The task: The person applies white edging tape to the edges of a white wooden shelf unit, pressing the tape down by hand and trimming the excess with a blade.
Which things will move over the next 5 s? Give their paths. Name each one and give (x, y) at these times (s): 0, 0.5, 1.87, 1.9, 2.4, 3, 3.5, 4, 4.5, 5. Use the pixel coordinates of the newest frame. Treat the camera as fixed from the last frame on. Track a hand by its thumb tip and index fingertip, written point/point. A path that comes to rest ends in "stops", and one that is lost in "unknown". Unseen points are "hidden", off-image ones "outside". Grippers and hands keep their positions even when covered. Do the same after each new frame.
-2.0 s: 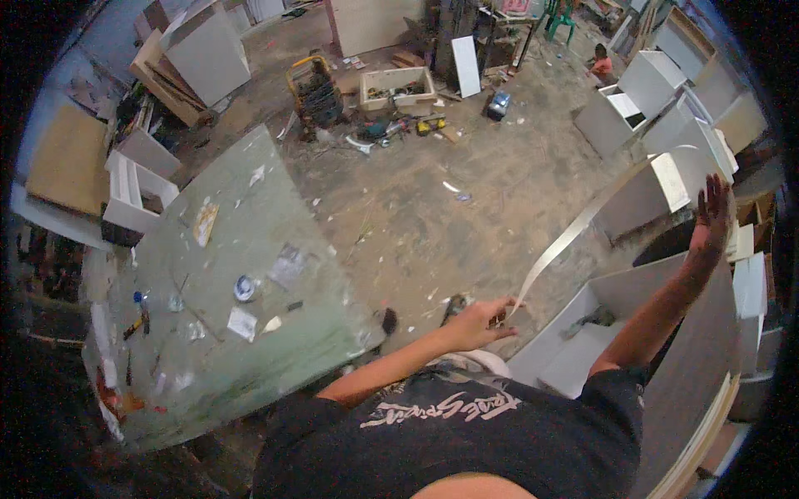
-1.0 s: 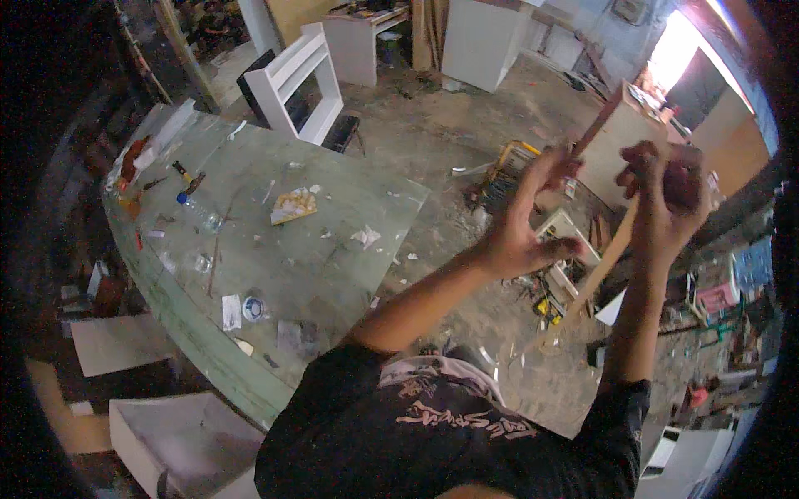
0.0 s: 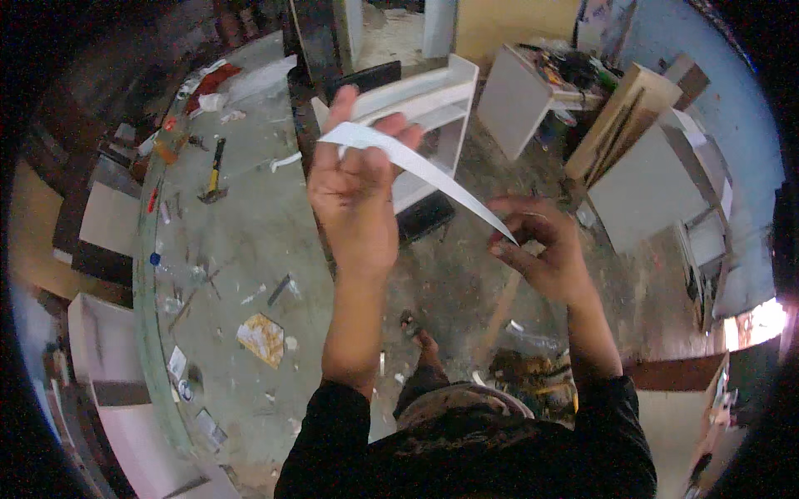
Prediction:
white edging tape strip: (462, 196) (444, 90) (396, 89) (396, 90) (395, 85) (397, 91) stops
left hand: (379, 147)/(346, 96) (301, 77)/(280, 69) (310, 117)/(312, 107) (309, 119)/(312, 108) (309, 123)/(311, 125) (308, 129)/(308, 131) (312, 127)/(316, 124) (324, 128)/(328, 118) (320, 129)/(325, 120) (318, 124)/(325, 116)
right hand: (497, 243)/(495, 206) (547, 131)/(540, 121) (461, 61)/(455, 57) (461, 63)/(455, 59) (463, 63)/(455, 58) (459, 69)/(452, 64) stops

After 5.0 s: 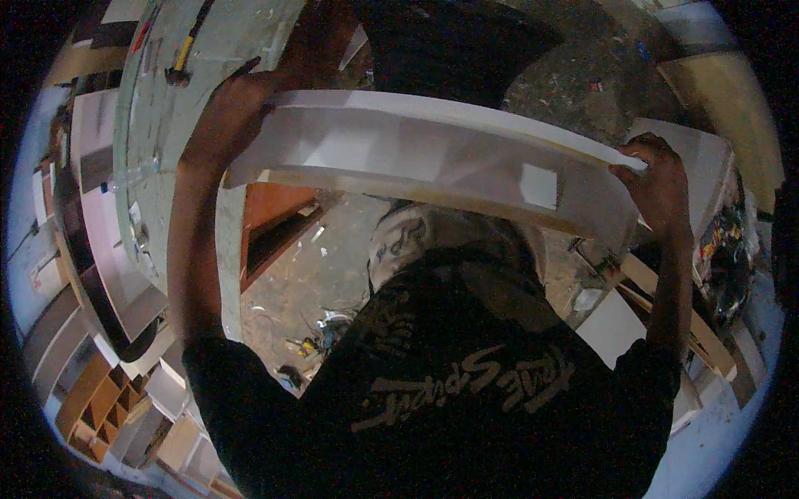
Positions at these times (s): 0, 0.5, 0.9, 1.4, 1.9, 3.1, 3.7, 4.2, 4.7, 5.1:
left hand: (266, 97)/(291, 76) (260, 97)/(291, 66) (259, 103)/(283, 72) (254, 101)/(265, 71) (261, 103)/(274, 71) (302, 105)/(331, 73) (347, 107)/(362, 73) (367, 104)/(383, 65) (371, 101)/(389, 60) (389, 104)/(408, 62)

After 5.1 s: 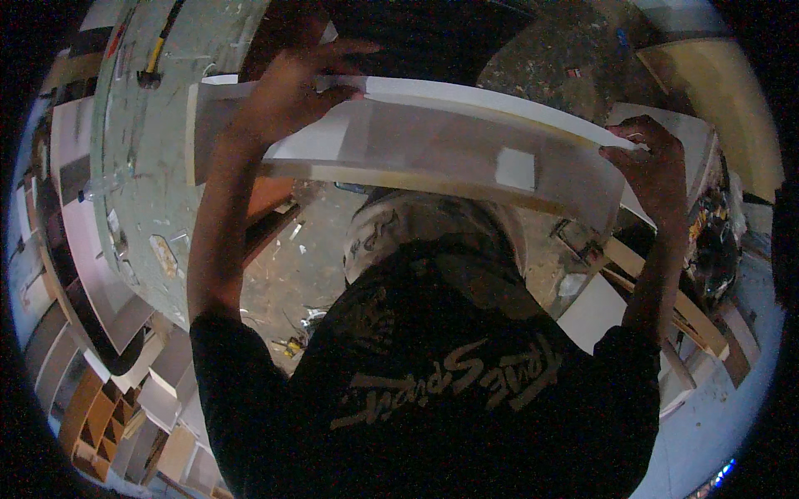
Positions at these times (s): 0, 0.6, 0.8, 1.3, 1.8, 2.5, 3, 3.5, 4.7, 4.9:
white edging tape strip: (422, 90) (428, 90) (431, 90) (436, 93) (453, 97) (464, 103) (425, 97) (438, 95) (428, 94) (418, 91)
left hand: (353, 90)/(371, 46) (377, 89)/(398, 44) (383, 93)/(405, 46) (416, 99)/(442, 56) (437, 101)/(472, 63) (490, 122)/(523, 86) (521, 130)/(547, 100) (549, 136)/(573, 105) (550, 133)/(569, 110) (549, 136)/(570, 114)
right hand: (612, 153)/(617, 133) (608, 155)/(613, 134) (609, 153)/(613, 134) (606, 153)/(612, 134) (602, 153)/(607, 133) (595, 153)/(602, 135) (592, 155)/(597, 138) (589, 151)/(593, 133) (598, 149)/(599, 129) (596, 149)/(597, 128)

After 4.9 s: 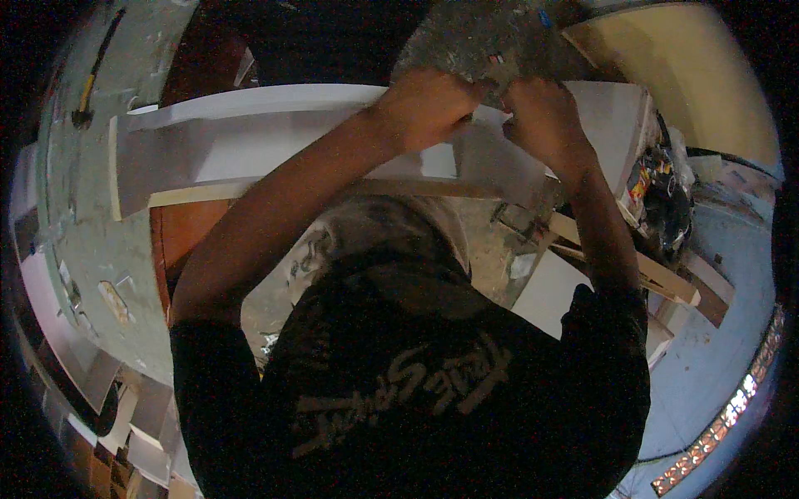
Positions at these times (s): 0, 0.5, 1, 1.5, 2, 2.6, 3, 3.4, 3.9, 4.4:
white edging tape strip: (325, 95) (300, 94) (302, 91) (302, 93) (337, 91) (321, 90) (330, 89) (328, 91) stops
left hand: (460, 116)/(480, 92) (454, 118)/(479, 95) (432, 103)/(455, 71) (402, 106)/(423, 68) (320, 100)/(339, 57) (193, 111)/(218, 72) (158, 113)/(182, 83) (147, 115)/(163, 94) (147, 129)/(156, 87) (143, 129)/(149, 87)
right hand: (513, 122)/(512, 101) (514, 123)/(510, 96) (509, 125)/(513, 98) (499, 121)/(505, 100) (499, 112)/(507, 98) (508, 113)/(517, 104) (510, 115)/(514, 101) (510, 116)/(514, 99) (517, 127)/(521, 112) (517, 128)/(525, 113)

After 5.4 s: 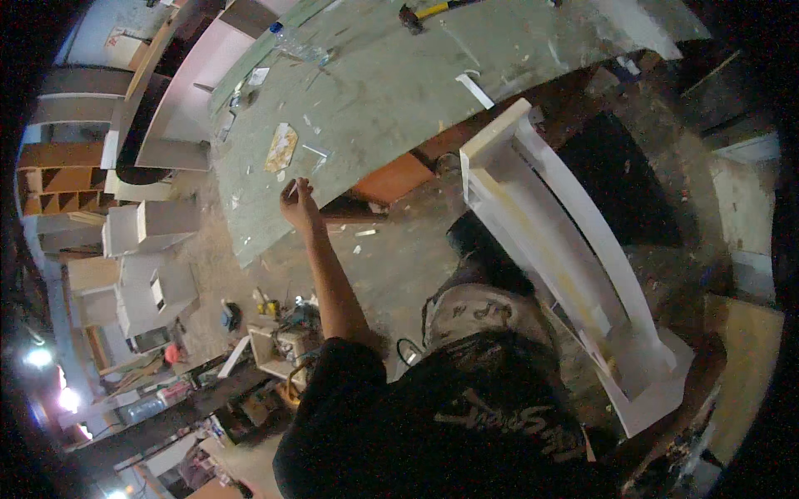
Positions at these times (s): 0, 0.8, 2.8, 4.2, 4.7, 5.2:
thin metal cutter blade: (315, 152) hidden hidden hidden hidden (292, 155)
left hand: (300, 178)/(293, 178) (363, 141)/(346, 139) (625, 411)/(667, 416) (312, 164)/(297, 161) (297, 150)/(287, 148) (285, 148)/(277, 144)
right hand: (703, 339)/(705, 334) (664, 436)/(667, 432) outside/(665, 384) (575, 381)/(563, 338) (627, 422)/(622, 372) (653, 418)/(634, 351)

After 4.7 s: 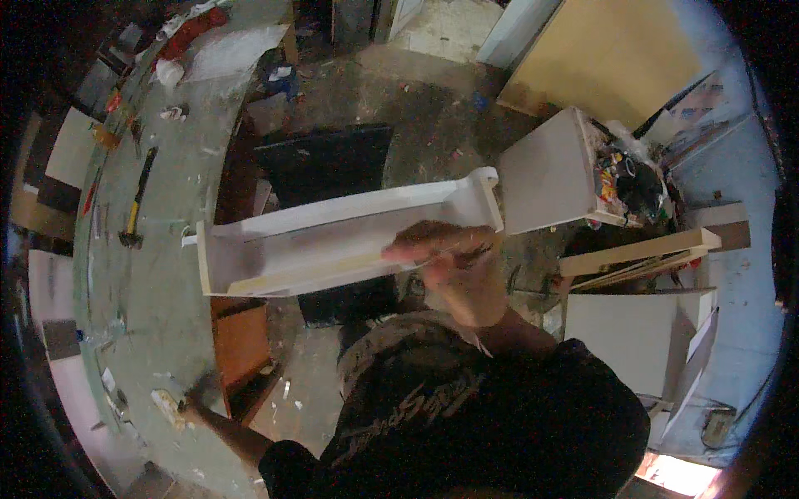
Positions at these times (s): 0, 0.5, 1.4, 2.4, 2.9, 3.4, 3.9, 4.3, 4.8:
white edging tape strip: (343, 206) (343, 206) (343, 206) (343, 206) (343, 206) (343, 206) (390, 209) (385, 203) (378, 188)
thin metal cutter blade: hidden (178, 395) (219, 254) (513, 133) (457, 78) (427, 87) (454, 175) stops
left hand: (177, 389)/(171, 395) (168, 396)/(163, 399) (285, 290)/(249, 277) (525, 124)/(507, 117) (479, 97)/(461, 101) (486, 138)/(491, 150) (482, 183)/(483, 199) (487, 176)/(488, 176) (484, 169)/(486, 170)
right hand: (430, 260)/(390, 250) (432, 233)/(372, 234) (648, 223)/(622, 202) (558, 98)/(546, 112) (471, 65)/(452, 75) (442, 86)/(436, 89) (447, 164)/(443, 162) (448, 177)/(439, 170) (447, 178)/(437, 171)

